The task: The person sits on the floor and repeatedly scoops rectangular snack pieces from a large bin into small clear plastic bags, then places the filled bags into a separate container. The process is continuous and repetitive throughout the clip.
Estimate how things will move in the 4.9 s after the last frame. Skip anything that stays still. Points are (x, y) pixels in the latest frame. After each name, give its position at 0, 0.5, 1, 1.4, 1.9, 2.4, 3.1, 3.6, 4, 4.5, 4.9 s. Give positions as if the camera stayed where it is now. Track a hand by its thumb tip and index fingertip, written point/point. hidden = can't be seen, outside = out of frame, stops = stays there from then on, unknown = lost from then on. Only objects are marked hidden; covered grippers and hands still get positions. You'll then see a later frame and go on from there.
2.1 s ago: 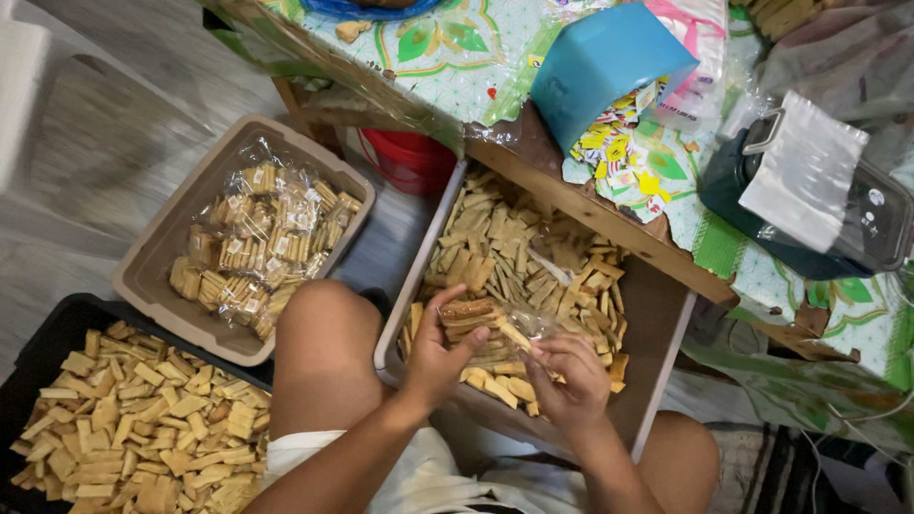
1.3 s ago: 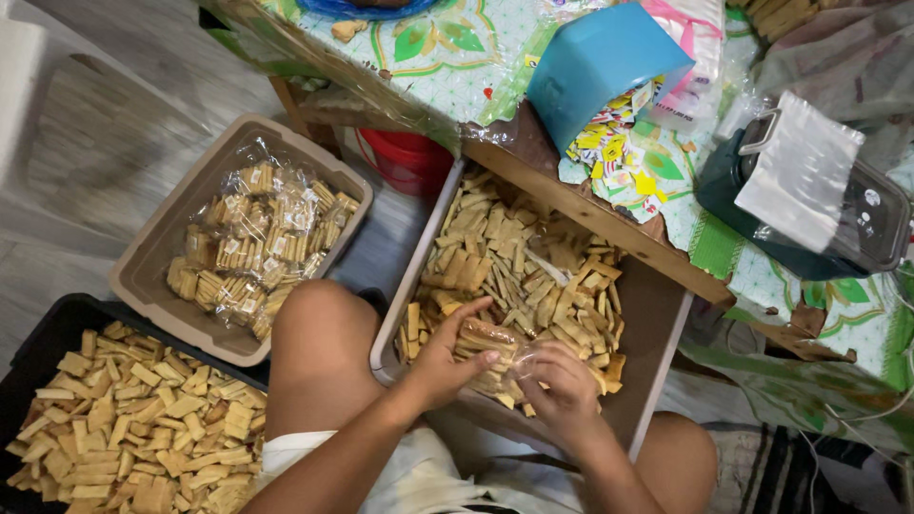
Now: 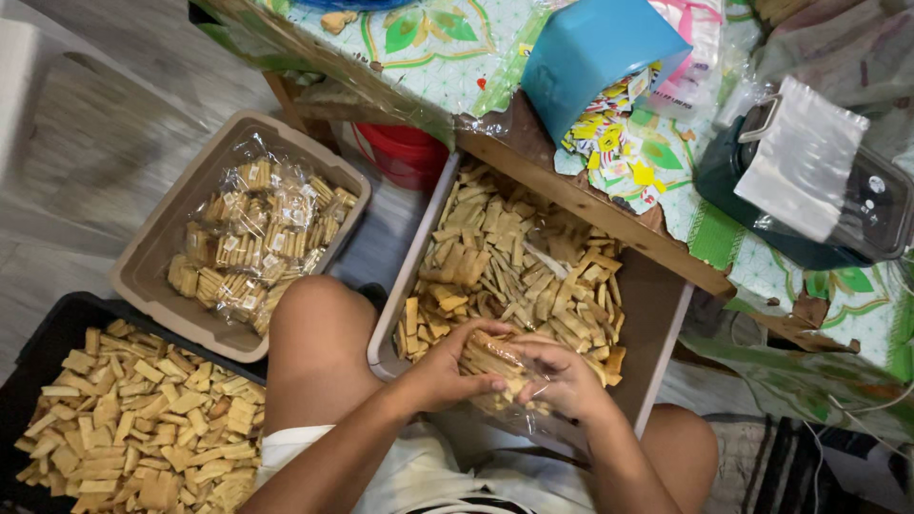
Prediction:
clear plastic snack bag: (497, 371) (491, 343) (456, 292) (458, 294) (472, 322) (492, 347) (499, 375) (233, 261) (220, 247) stops
clear plastic snack bag: hidden hidden hidden hidden hidden hidden hidden hidden (556, 270) (530, 330) (507, 383)
small paper label: hidden hidden hidden hidden (549, 338) (501, 340) hidden hidden hidden hidden hidden
left hand: (502, 387)/(505, 331) (480, 352)/(467, 293) (439, 290)/(436, 277) (449, 297)/(437, 274) (466, 319)/(456, 281) (492, 350)/(495, 304) (489, 351)/(492, 357) (202, 255)/(217, 249) (324, 257)/(301, 226) (484, 433)/(499, 397) (473, 384)/(472, 376)
right hand: (518, 402)/(506, 351) (540, 342)/(532, 331) (578, 310)/(594, 300) (533, 302)/(525, 286) (573, 341)/(572, 338) (529, 351)/(518, 346) (525, 339)/(523, 336) (578, 268)/(597, 270) (560, 310)/(558, 298) (526, 414)/(512, 405) (537, 391)/(536, 385)

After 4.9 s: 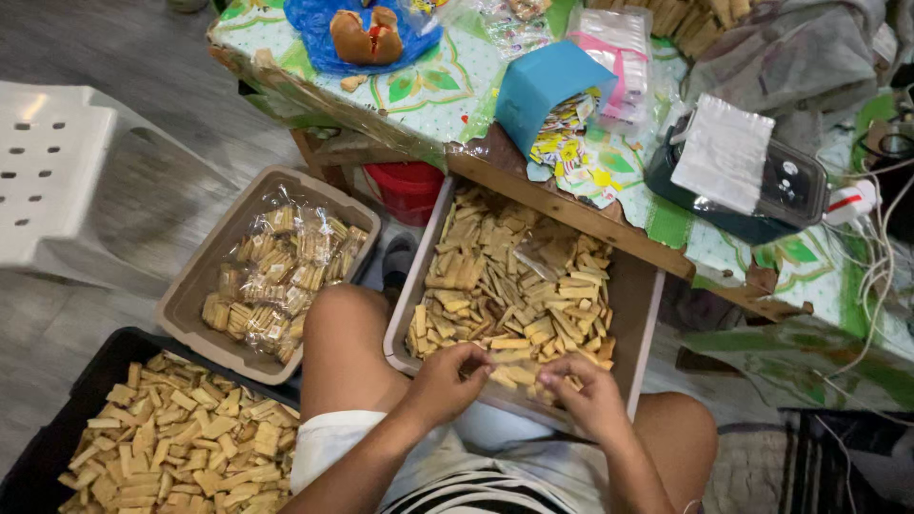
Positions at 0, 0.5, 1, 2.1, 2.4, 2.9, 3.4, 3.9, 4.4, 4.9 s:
clear plastic snack bag: (517, 371) (525, 374) (516, 328) (474, 308) (473, 308) (469, 299) (491, 321) (518, 324) (497, 317) (486, 305)
small bunch of biscuit pieces: hidden hidden hidden hidden (538, 330) (533, 341) (505, 339) (511, 334) (481, 323) (474, 320)
left hand: (488, 372)/(486, 367) (516, 374)/(517, 366) (518, 350)/(510, 350) (472, 320)/(473, 314) (471, 319)/(472, 314) (466, 315)/(467, 311) (493, 338)/(488, 316) (491, 330)/(498, 318) (480, 317)/(483, 311) (470, 313)/(471, 303)
right hand: (545, 378)/(544, 374) (545, 369)/(547, 363) (546, 368)/(538, 349) (532, 367)/(522, 348) (532, 368)/(528, 353) (533, 354)/(537, 335) (512, 364)/(517, 335) (513, 356)/(523, 335) (521, 366)/(529, 328) (569, 348)/(580, 332)

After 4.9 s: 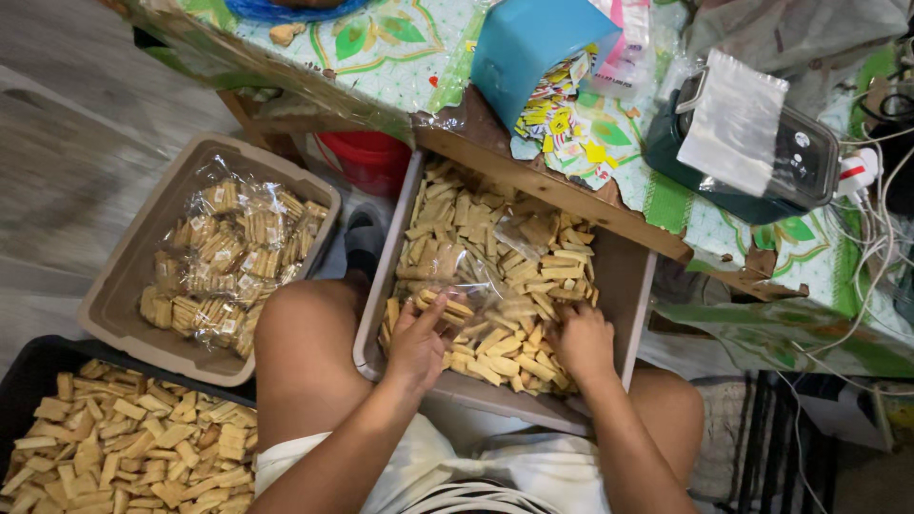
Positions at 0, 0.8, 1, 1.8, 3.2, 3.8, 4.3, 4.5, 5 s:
clear plastic snack bag: (457, 288) (443, 285) (442, 286) (445, 290) (472, 318) (470, 321) (504, 345) (498, 320) (479, 313)
left hand: (440, 299)/(440, 286) (421, 294)/(416, 284) (423, 294)/(421, 284) (428, 295)/(427, 286) (470, 325)/(473, 305) (476, 331)/(476, 305) (468, 330)/(470, 313) (451, 318)/(448, 296) (437, 306)/(435, 292)
right hand: (548, 325)/(558, 306) (509, 336)/(500, 322) (518, 326)/(513, 310) (512, 356)/(504, 333) (486, 354)/(488, 342) (481, 353)/(494, 321) (527, 383)/(537, 336) (582, 314)/(583, 300) (552, 333)/(549, 319)

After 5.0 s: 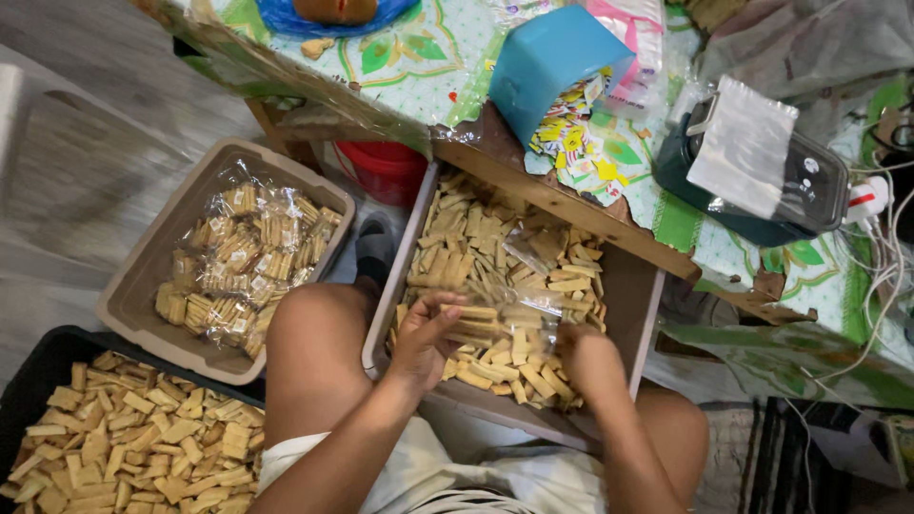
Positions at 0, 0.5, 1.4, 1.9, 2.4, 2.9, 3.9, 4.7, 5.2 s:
clear plastic snack bag: (493, 320) (510, 337) (513, 366) (509, 370) (511, 346) (495, 343) (507, 359) (478, 314) (478, 317)
rectangular biscuit piece: hidden (540, 323) (532, 365) (498, 363) (486, 341) (472, 334) (490, 341) (456, 301) (459, 304)
left hand: (452, 311)/(450, 298) (475, 329)/(472, 314) (477, 376)/(483, 340) (500, 383)/(502, 358) (493, 357)/(490, 333) (476, 347)/(474, 325) (495, 353)/(496, 337) (461, 319)/(459, 295) (463, 320)/(463, 297)
right hand: (562, 344)/(560, 330) (561, 348)/(572, 339) (555, 379)/(563, 380) (529, 379)/(528, 377) (534, 381)/(544, 362) (531, 372)/(525, 343) (525, 364)/(533, 359) (521, 352)/(528, 333) (527, 347)/(519, 330)

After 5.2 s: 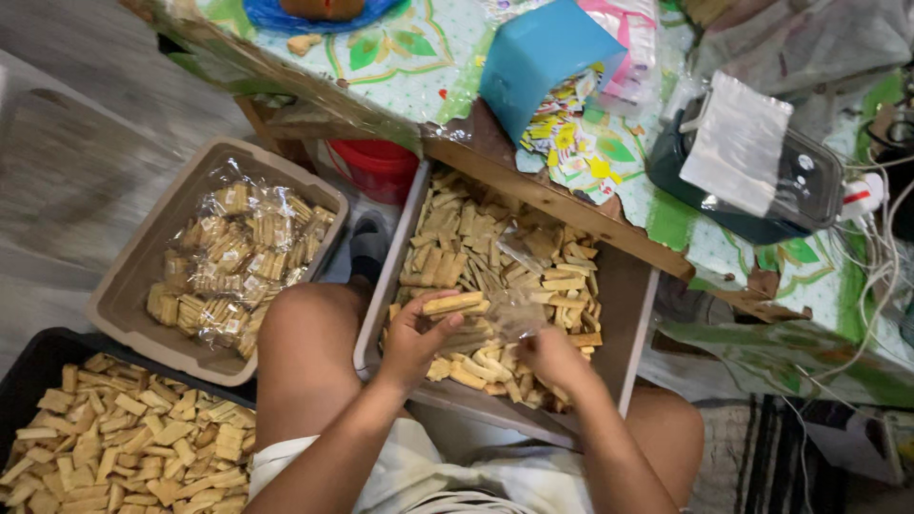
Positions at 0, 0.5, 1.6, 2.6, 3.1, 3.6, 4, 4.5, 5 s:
clear plastic snack bag: (471, 316) (479, 329) (460, 300) (458, 302) (458, 302) (476, 322) (473, 321) (482, 344) (502, 357)
left hand: (457, 319)/(457, 295) (459, 325)/(464, 303) (442, 311)/(429, 274) (444, 311)/(440, 284) (443, 310)/(443, 287) (462, 332)/(463, 301) (462, 331)/(462, 298) (477, 351)/(473, 306) (495, 371)/(496, 320)
right hand: (522, 345)/(514, 328) (537, 347)/(543, 334) (550, 305)/(548, 292) (507, 327)/(511, 321) (520, 320)/(521, 312) (535, 343)/(537, 332) (514, 351)/(527, 352) (521, 371)/(518, 360) (518, 356)/(526, 310)

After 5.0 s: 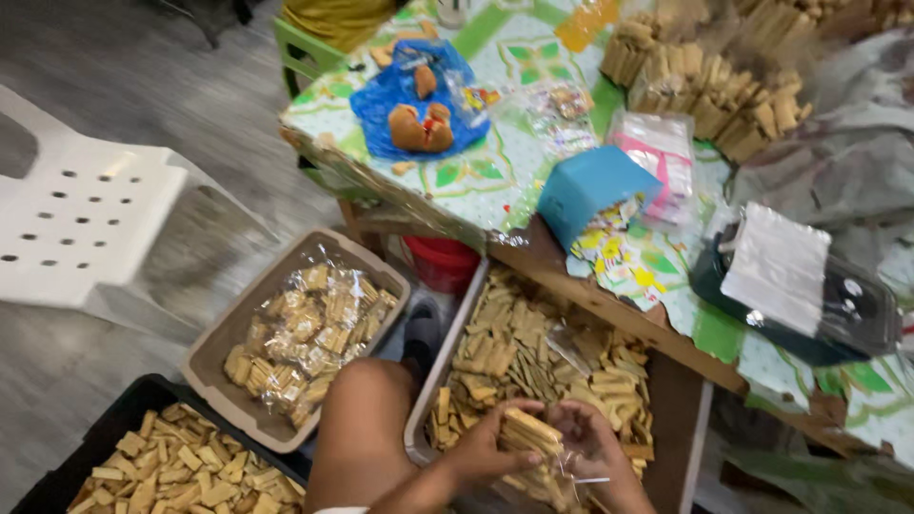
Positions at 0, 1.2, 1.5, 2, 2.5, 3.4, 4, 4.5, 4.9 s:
clear plastic snack bag: (540, 450) (499, 404) (501, 403) (512, 423) (516, 416) (532, 455) (275, 342) (289, 343) (289, 343)
small paper label: hidden (601, 266) (617, 382) (533, 425) hidden hidden hidden hidden hidden
left hand: (534, 462)/(535, 410) (492, 401)/(484, 377) (489, 402)/(489, 375) (503, 421)/(508, 390) (510, 423)/(515, 385) (536, 450)/(541, 454) (267, 347)/(264, 344) (513, 355)/(515, 336) (568, 360)/(572, 351)
right hand: (555, 451)/(564, 404) (607, 271)/(615, 269) (630, 390)/(628, 380) (544, 442)/(545, 435) (543, 436)/(526, 427) (555, 446)/(570, 456) (548, 413)/(553, 430) (559, 411)/(567, 389) (566, 425)/(567, 395)

